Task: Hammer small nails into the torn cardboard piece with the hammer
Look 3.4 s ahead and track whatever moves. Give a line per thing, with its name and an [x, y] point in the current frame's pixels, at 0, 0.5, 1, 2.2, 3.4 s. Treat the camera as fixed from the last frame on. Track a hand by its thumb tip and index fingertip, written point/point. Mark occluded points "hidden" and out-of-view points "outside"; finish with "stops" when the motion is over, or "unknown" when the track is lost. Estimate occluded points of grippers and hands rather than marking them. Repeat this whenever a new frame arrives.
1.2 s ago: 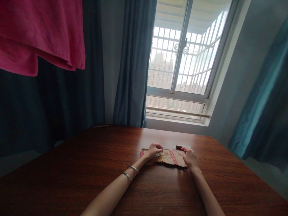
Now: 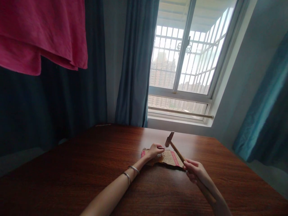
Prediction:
wooden-handled hammer: [184, 161] [184, 162] [185, 162] [185, 162] [197, 167]
right hand: [185, 162]/[184, 166] [185, 163]/[184, 166] [185, 163]/[184, 167] [186, 164]/[184, 166] [197, 169]/[193, 165]

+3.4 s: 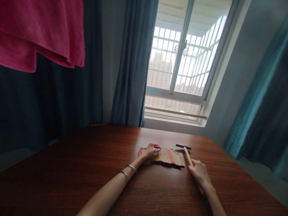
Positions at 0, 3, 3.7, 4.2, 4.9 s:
left hand: [160, 150]/[161, 150] [151, 158]/[155, 148] [153, 160]/[155, 149] [152, 162]/[155, 149] [150, 164]/[155, 150]
right hand: [191, 166]/[188, 163] [164, 154]/[163, 149] [163, 154]/[161, 152] [163, 155]/[162, 151] [162, 156]/[161, 152]

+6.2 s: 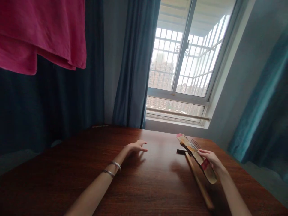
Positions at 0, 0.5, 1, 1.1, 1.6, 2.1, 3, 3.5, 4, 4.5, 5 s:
wooden-handled hammer: [195, 172] [195, 172] [196, 176] [196, 175] [181, 166] [129, 161] [74, 171] [78, 165] [99, 146] [110, 141] [111, 141]
torn cardboard piece: [197, 157] [209, 168] [224, 181] [224, 181] [224, 181] [224, 181] [217, 174] [198, 167] [150, 161] [139, 154] [139, 154]
bunch of small metal nails: [194, 145] hidden hidden hidden hidden hidden hidden hidden hidden [139, 149] [139, 148]
left hand: [147, 151]/[147, 144] [154, 162]/[151, 147] [155, 157]/[151, 146] [155, 154]/[152, 145] [161, 151]/[161, 152] [136, 144]/[137, 147] [95, 152]/[92, 156] [98, 148]/[96, 150] [112, 139]/[111, 140] [119, 137]/[119, 136] [121, 137]/[120, 137]

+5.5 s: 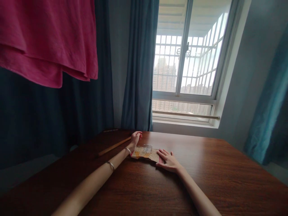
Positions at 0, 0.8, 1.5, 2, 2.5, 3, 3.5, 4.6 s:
torn cardboard piece: [148, 154] [139, 154] stops
bunch of small metal nails: [148, 149] [136, 149] stops
left hand: [140, 133]/[142, 133] [133, 147]/[135, 145] [134, 148]/[134, 149] [128, 155]/[127, 155] [132, 149]/[132, 149] [135, 147]/[136, 147] [128, 158]/[128, 158] [137, 148]/[138, 147]
right hand: [158, 165]/[157, 152] [143, 145]/[141, 146] [142, 148]/[140, 150] [141, 157]/[142, 158] [140, 150]/[142, 153] [142, 148]/[140, 150] [138, 158]/[140, 158] [140, 148]/[139, 150]

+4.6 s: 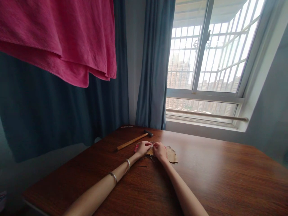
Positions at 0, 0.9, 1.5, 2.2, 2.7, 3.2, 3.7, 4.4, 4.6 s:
bunch of small metal nails: [152, 146] [150, 154] [142, 162] stops
left hand: [152, 146]/[153, 145] [147, 153]/[146, 153] [151, 146]/[152, 145] [152, 144]/[153, 145] [145, 153]/[145, 153] [139, 160]/[134, 159] [136, 154]/[131, 153] [139, 148]/[138, 151] [142, 145]/[143, 146]
right hand: [155, 146]/[154, 148] [154, 158]/[154, 157] [155, 147]/[153, 143] [155, 146]/[153, 146] [155, 150]/[154, 152] [144, 162]/[143, 161] [153, 153]/[153, 146] [159, 146]/[160, 142] [159, 149]/[161, 143]

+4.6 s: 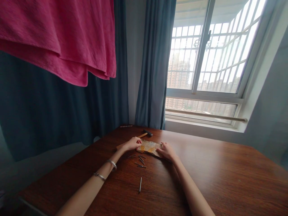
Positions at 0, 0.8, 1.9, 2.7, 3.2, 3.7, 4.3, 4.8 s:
torn cardboard piece: [152, 149] [154, 150] [156, 151] [156, 151] [168, 150] [185, 166] stops
left hand: [141, 145]/[142, 146] [151, 149]/[154, 144] [154, 149]/[153, 145] [152, 146]/[152, 145] [162, 145]/[160, 145] [179, 159]/[178, 159] [178, 158]/[176, 154] [180, 163]/[180, 161]
right hand: [158, 149]/[161, 143] [157, 150]/[159, 143] [160, 150]/[162, 143] [161, 150]/[161, 145] [173, 147]/[172, 144] [192, 162]/[190, 159] [191, 161]/[191, 161] [191, 162]/[192, 162]

